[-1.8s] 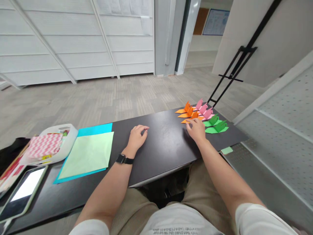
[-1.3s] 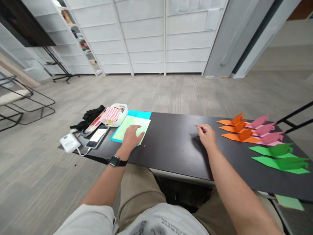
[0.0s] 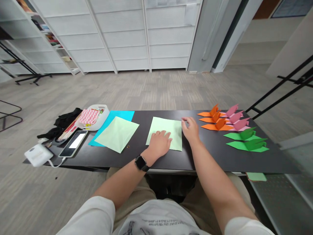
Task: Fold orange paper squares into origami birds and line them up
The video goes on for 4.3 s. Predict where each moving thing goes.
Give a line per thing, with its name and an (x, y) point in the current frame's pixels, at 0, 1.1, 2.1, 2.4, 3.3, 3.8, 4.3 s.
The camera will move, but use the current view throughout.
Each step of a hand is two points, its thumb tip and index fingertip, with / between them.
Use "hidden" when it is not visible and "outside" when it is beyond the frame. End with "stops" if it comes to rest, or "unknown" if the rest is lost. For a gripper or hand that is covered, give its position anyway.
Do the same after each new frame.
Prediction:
left hand: (171, 138)/(170, 133) (167, 130)/(168, 123) (166, 150)/(168, 139) (165, 147)/(164, 142) (162, 149)/(164, 131) (156, 135)/(157, 135) (155, 134)/(155, 130)
right hand: (183, 121)/(181, 118) (168, 133)/(167, 124) (170, 131)/(172, 122) (176, 126)/(177, 117) (188, 136)/(182, 132) (185, 135)/(181, 135) (184, 135)/(185, 130)

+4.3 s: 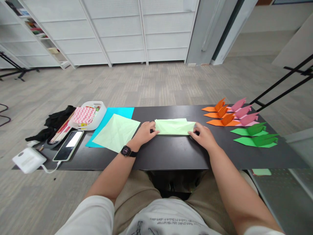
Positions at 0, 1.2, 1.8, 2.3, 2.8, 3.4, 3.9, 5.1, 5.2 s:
left hand: (159, 132)/(159, 128) (174, 133)/(176, 127) (172, 133)/(173, 127) (172, 132)/(172, 124) (171, 132)/(171, 123) (172, 132)/(170, 122) (159, 133)/(154, 118) (172, 135)/(172, 128) (173, 135)/(173, 129)
right hand: (189, 132)/(190, 127) (185, 128)/(184, 121) (183, 127)/(183, 123) (175, 132)/(175, 127) (188, 131)/(187, 123) (176, 131)/(174, 125) (177, 131)/(174, 125) (189, 128)/(181, 123) (189, 126)/(183, 121)

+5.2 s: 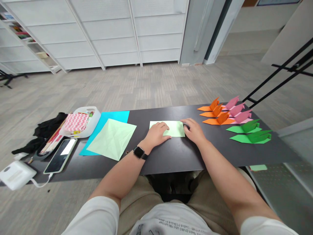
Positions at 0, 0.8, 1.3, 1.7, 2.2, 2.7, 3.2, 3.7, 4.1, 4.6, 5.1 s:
left hand: (170, 137)/(170, 131) (171, 133)/(169, 132) (169, 133)/(169, 128) (169, 133)/(169, 129) (165, 133)/(167, 133) (164, 133)/(165, 132) (164, 132)/(165, 130) (165, 133)/(166, 129) (165, 135)/(166, 128) (164, 136)/(163, 127) (169, 134)/(171, 128)
right hand: (186, 127)/(179, 122) (187, 120)/(188, 118) (177, 125)/(176, 124) (182, 126)/(180, 119) (176, 134)/(170, 121) (172, 134)/(167, 128) (169, 135)/(165, 128) (168, 135)/(165, 128) (175, 129)/(171, 127) (178, 129)/(174, 125) (178, 131)/(173, 125)

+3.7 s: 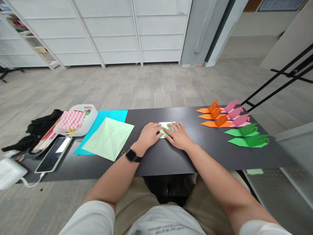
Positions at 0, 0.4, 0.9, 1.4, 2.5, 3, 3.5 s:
light green paper square: (167, 130) (168, 130) (168, 130) (168, 130) (168, 130) (166, 129) (168, 122)
left hand: (163, 134)/(164, 129) (163, 136)/(164, 129) (161, 137)/(161, 127) (166, 135)/(169, 129) (166, 139)/(165, 130) (164, 133)/(162, 134) (168, 134)/(169, 126)
right hand: (165, 136)/(163, 129) (173, 130)/(169, 128) (176, 131)/(172, 126) (176, 133)/(171, 126) (176, 135)/(172, 127) (169, 136)/(168, 134) (175, 127)/(175, 124)

